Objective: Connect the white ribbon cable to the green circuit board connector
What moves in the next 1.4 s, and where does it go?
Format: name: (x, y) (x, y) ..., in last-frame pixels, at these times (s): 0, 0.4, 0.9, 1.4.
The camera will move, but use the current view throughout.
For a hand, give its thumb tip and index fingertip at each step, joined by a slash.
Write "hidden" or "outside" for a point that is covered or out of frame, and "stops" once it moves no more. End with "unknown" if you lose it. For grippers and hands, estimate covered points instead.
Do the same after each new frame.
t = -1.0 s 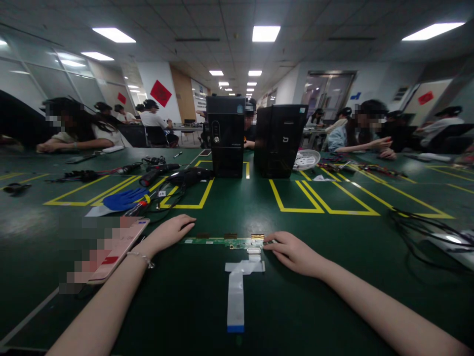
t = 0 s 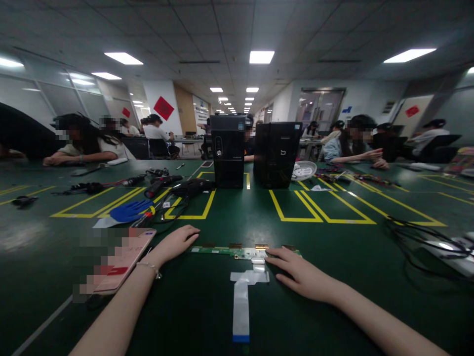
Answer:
long green circuit board: (246, 251) (253, 253) (287, 264) (291, 266)
white ribbon cable: (241, 295) (256, 301) (302, 319) (300, 322)
right hand: (279, 276)/(266, 261) (306, 304)/(293, 282) (354, 316)/(339, 301) (293, 290)/(286, 270)

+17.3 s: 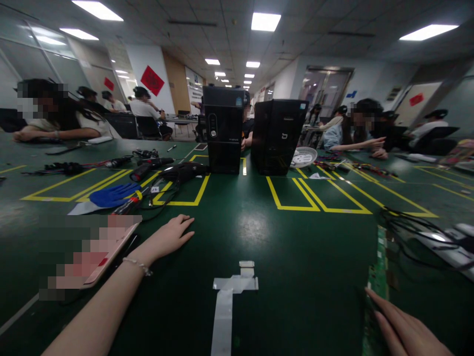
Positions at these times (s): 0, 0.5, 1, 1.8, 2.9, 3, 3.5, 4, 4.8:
long green circuit board: hidden (357, 274) (341, 260) (329, 253) (302, 244) (305, 244) (300, 243) (288, 239) (299, 247)
left hand: (193, 232)/(193, 219) (193, 232)/(193, 220) (193, 232)/(193, 219) (210, 228)/(213, 218) (231, 250)/(241, 244) (241, 256)/(253, 249) (239, 241)/(243, 228) (252, 219)/(251, 211) (273, 220)/(269, 211)

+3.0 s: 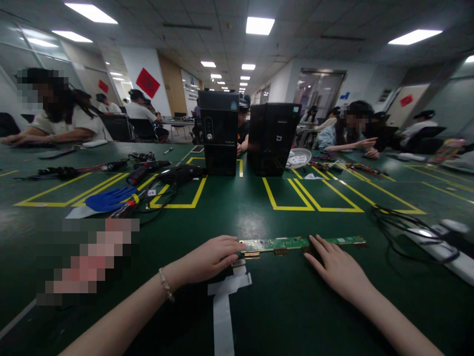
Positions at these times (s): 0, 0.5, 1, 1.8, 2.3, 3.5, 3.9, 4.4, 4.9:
long green circuit board: (300, 243) (296, 243) (284, 238) (294, 245) (289, 252) (286, 246) (239, 216) (235, 221) (235, 222)
left hand: (237, 256)/(248, 250) (236, 241)/(240, 230) (248, 220)/(247, 213) (269, 221)/(265, 211) (279, 228)/(280, 214) (296, 341)/(310, 331) (196, 235)/(209, 232) (188, 248)/(190, 231) (198, 265)/(197, 248)
right hand: (306, 254)/(311, 236) (312, 260)/(313, 242) (315, 271)/(303, 253) (347, 309)/(334, 280) (310, 318)/(303, 283) (303, 218)/(295, 213) (290, 216)/(283, 211) (275, 207)/(276, 201) (275, 206)/(276, 200)

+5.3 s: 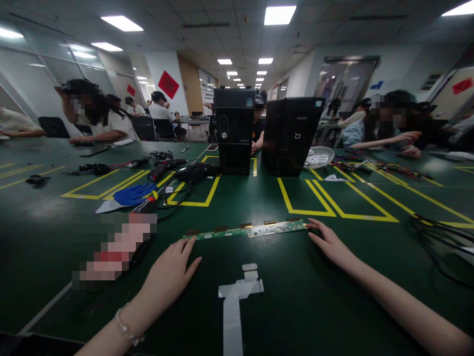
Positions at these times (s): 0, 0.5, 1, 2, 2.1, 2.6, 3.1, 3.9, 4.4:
long green circuit board: (247, 231) (240, 235) (238, 235) (233, 233) stops
white ribbon cable: (232, 308) (232, 308) (246, 286) (248, 263) (250, 263) (250, 261) stops
left hand: (198, 257)/(195, 239) (200, 252)/(195, 236) (266, 325)/(263, 278) (279, 295)/(269, 260) (281, 297)/(271, 260) (281, 296)/(269, 258) (280, 294)/(269, 256) (280, 292)/(269, 256) (281, 289)/(268, 255)
right hand: (310, 231)/(307, 219) (310, 252)/(301, 240) (306, 258)/(298, 242) (281, 253)/(272, 241) (281, 256)/(272, 244) stops

